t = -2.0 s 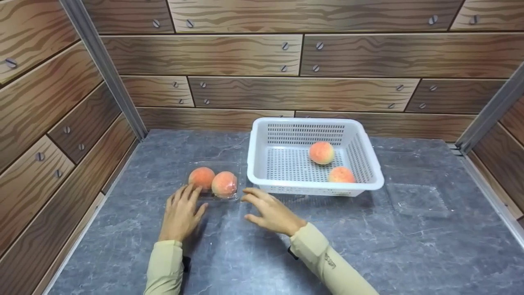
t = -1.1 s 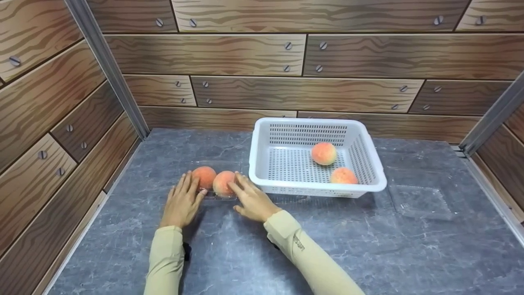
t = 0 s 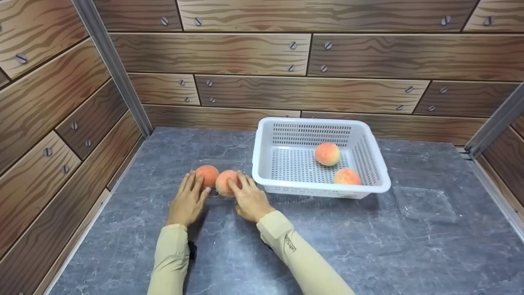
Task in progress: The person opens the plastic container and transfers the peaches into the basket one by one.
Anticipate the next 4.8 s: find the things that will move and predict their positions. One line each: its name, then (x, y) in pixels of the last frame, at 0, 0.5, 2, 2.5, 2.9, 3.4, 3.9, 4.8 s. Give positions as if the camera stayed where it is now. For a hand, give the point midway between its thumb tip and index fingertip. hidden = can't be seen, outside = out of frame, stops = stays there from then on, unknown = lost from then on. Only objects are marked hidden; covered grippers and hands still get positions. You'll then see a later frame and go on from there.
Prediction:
left hand: (216, 184) (216, 185) (212, 192) (210, 191) stops
right hand: (243, 195) (244, 196) (238, 193) (237, 190) (236, 186) stops

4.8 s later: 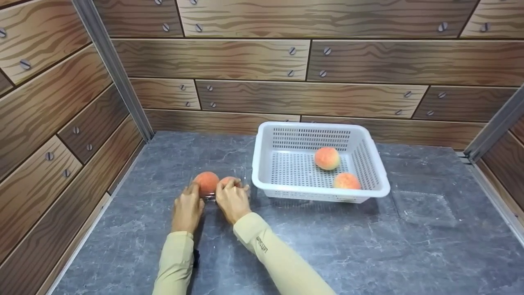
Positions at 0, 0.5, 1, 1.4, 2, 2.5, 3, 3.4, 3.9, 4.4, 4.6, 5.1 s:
left hand: (208, 198) (209, 196) (209, 197) (209, 195) (209, 195) (207, 194) (204, 188) (198, 186) (203, 191) (207, 199) (206, 201) (209, 205)

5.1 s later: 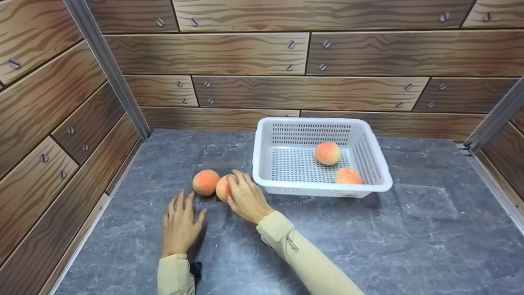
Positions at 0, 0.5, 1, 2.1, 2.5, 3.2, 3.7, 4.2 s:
orange-yellow peach: (228, 188) (229, 188) (229, 188) (226, 182) (222, 177) (229, 165) (235, 161) (243, 157)
right hand: (238, 188) (237, 188) (234, 188) (232, 182) (228, 178) (234, 168) (239, 164) (247, 161)

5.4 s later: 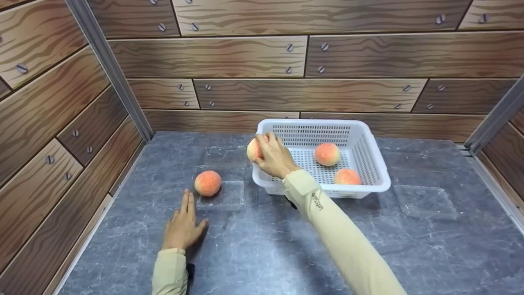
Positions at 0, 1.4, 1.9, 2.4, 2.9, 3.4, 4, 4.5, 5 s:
orange-yellow peach: (260, 150) (273, 152) (274, 159) (274, 165) (275, 170) (277, 172) (280, 175) stops
right hand: (263, 153) (275, 155) (278, 163) (278, 168) (279, 170) (281, 174) (287, 178) (288, 178) (285, 167)

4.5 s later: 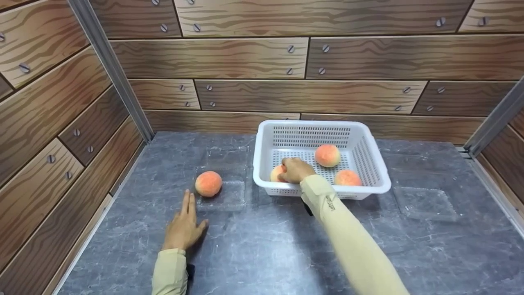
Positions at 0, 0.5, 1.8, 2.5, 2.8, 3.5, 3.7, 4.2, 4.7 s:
right hand: (289, 179) (286, 168) (265, 163) (253, 167) (249, 169) (237, 178) (234, 181) (227, 186) (220, 191)

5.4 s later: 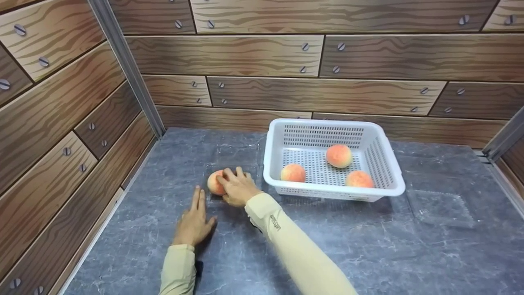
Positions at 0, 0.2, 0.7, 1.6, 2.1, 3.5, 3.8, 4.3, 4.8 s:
orange-red peach: (219, 183) (221, 182) (231, 189) (235, 183) (236, 181) (246, 166) (249, 162) (257, 157) (268, 154)
right hand: (229, 189) (230, 190) (234, 191) (239, 185) (240, 182) (249, 170) (253, 166) (260, 160) (271, 158)

